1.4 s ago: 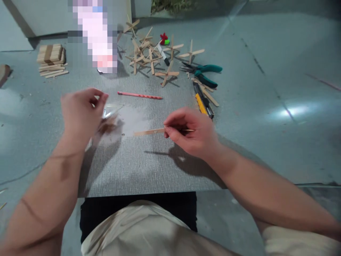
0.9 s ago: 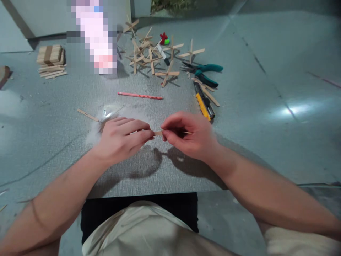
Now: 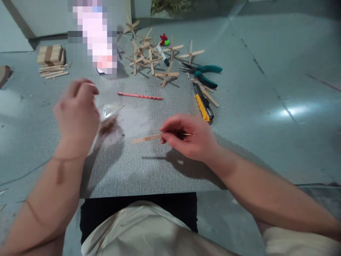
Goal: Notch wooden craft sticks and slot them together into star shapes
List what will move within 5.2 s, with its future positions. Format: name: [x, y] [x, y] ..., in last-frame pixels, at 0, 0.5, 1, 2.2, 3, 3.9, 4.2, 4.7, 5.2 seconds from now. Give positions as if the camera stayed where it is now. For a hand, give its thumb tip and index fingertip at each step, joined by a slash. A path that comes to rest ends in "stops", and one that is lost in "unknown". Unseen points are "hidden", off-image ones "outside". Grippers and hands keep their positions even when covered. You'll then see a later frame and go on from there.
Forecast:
notched wooden craft stick: [152, 138] [151, 137] [152, 138] [151, 146] [147, 148] [150, 148] [148, 143] [150, 138] [149, 138]
wooden craft stick: [185, 134] [184, 136] [186, 136] hidden hidden hidden hidden hidden [205, 126]
left hand: [96, 102]/[103, 97] [146, 134]/[152, 134] [147, 141]/[154, 134] [146, 139]/[146, 143] [143, 147]/[143, 154] [147, 144]/[145, 148] [144, 146]/[150, 131] [148, 141]/[157, 142] [151, 141]/[157, 135]
right hand: [162, 136]/[161, 134] [161, 137]/[160, 135] [163, 139]/[162, 138] [168, 155]/[167, 157] [167, 159]/[164, 160] [166, 158]/[163, 161] [166, 152]/[165, 155] [165, 142]/[160, 143] [188, 118]/[170, 111]

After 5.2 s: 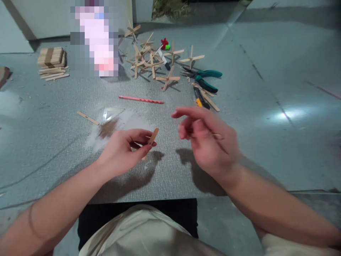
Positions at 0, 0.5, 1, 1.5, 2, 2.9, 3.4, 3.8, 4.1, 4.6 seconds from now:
notched wooden craft stick: [150, 144] [150, 137] [152, 138] [153, 138] [153, 139] [165, 139] [161, 139] [160, 140] [159, 142] [154, 134]
wooden craft stick: [209, 134] [174, 147] [176, 151] [175, 152] [178, 149] [189, 131] [197, 135] [195, 137] [194, 136] [188, 146]
left hand: [153, 147]/[159, 140] [153, 144]/[156, 135] [153, 144]/[157, 133] [151, 145]/[159, 134] [149, 144]/[155, 137] [72, 107]/[77, 106] [149, 139]/[155, 135] [159, 152]/[161, 147] [158, 153]/[158, 149] [155, 147]/[150, 144]
right hand: [191, 125]/[173, 117] [176, 150]/[166, 152] [166, 150]/[162, 151] [165, 149]/[160, 151] [172, 146]/[166, 145] [167, 132]/[170, 136] [167, 135]/[167, 138] [165, 135]/[163, 138] [172, 132]/[165, 138] [194, 146]/[173, 150]

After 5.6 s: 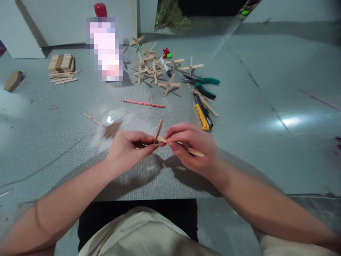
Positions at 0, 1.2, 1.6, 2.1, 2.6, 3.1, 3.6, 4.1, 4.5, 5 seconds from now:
notched wooden craft stick: [157, 136] [151, 128] [148, 128] [136, 128] [138, 123] stops
wooden craft stick: [181, 146] [182, 124] [181, 127] [164, 127] [161, 129] stops
notched wooden craft stick: [94, 120] [94, 120] [94, 120] [94, 120] [97, 122] [144, 132] [151, 146] stops
left hand: [159, 148]/[156, 145] [155, 137]/[156, 132] [155, 137]/[152, 135] [134, 131]/[137, 127] [93, 121]/[91, 124] [130, 142]/[127, 136] [142, 152]/[142, 146] [142, 152]/[147, 146] [143, 152]/[148, 145] [146, 155]/[147, 146]
right hand: [170, 144]/[167, 147] [180, 118]/[175, 123] [182, 120]/[174, 125] [162, 128]/[165, 127] [162, 130]/[160, 131] [162, 130]/[160, 130] [158, 149]/[154, 143] [157, 147]/[154, 146] [157, 147]/[153, 147] [163, 152]/[158, 156]

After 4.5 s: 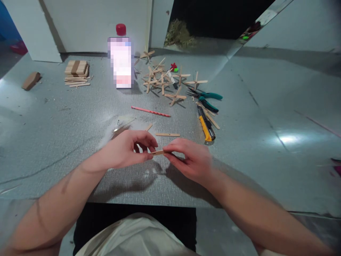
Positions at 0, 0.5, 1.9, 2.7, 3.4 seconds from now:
notched wooden craft stick: [159, 152] [159, 154] [160, 155] [154, 154] [144, 143]
left hand: [151, 157]/[157, 151] [154, 160]/[155, 151] [155, 157]/[159, 158] [153, 148]/[156, 138] [141, 145]/[142, 136]
right hand: [165, 154]/[162, 153] [171, 158]/[167, 162] [165, 160]/[164, 166] [159, 172]/[157, 166] [174, 130]/[172, 132]

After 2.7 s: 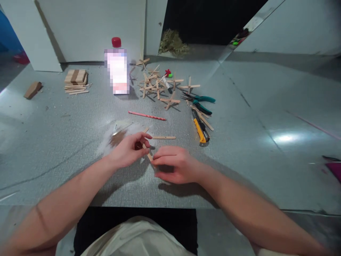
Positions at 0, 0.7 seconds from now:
notched wooden craft stick: [150, 156] [141, 146]
left hand: [150, 151]/[152, 142] [138, 149]/[139, 140]
right hand: [155, 174]/[153, 169] [170, 133]/[168, 135]

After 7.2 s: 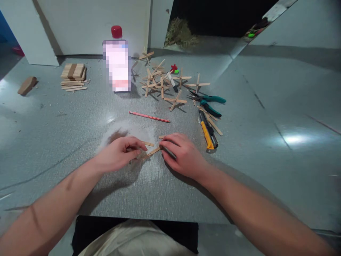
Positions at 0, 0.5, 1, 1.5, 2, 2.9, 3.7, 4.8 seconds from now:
red pencil: [150, 117] [150, 117] [172, 85] [174, 119] [192, 136] [195, 147] [188, 152] [187, 152]
clear plastic triangle ruler: [139, 158] [140, 166] [148, 162] [149, 157] [147, 155] [149, 152] stops
left hand: [141, 151]/[146, 152] [140, 160]/[144, 162] [146, 160]/[147, 150] [149, 159]/[150, 156] [149, 156]/[152, 155] [151, 154]/[153, 153] [156, 161]/[153, 154] [155, 159]/[153, 154]
right hand: [163, 151]/[157, 147] [167, 121]/[163, 121] [172, 121]/[170, 121] [159, 153]/[158, 151] [159, 152]/[162, 155] [162, 159]/[164, 157] [162, 159]/[166, 158] [161, 158]/[167, 159]

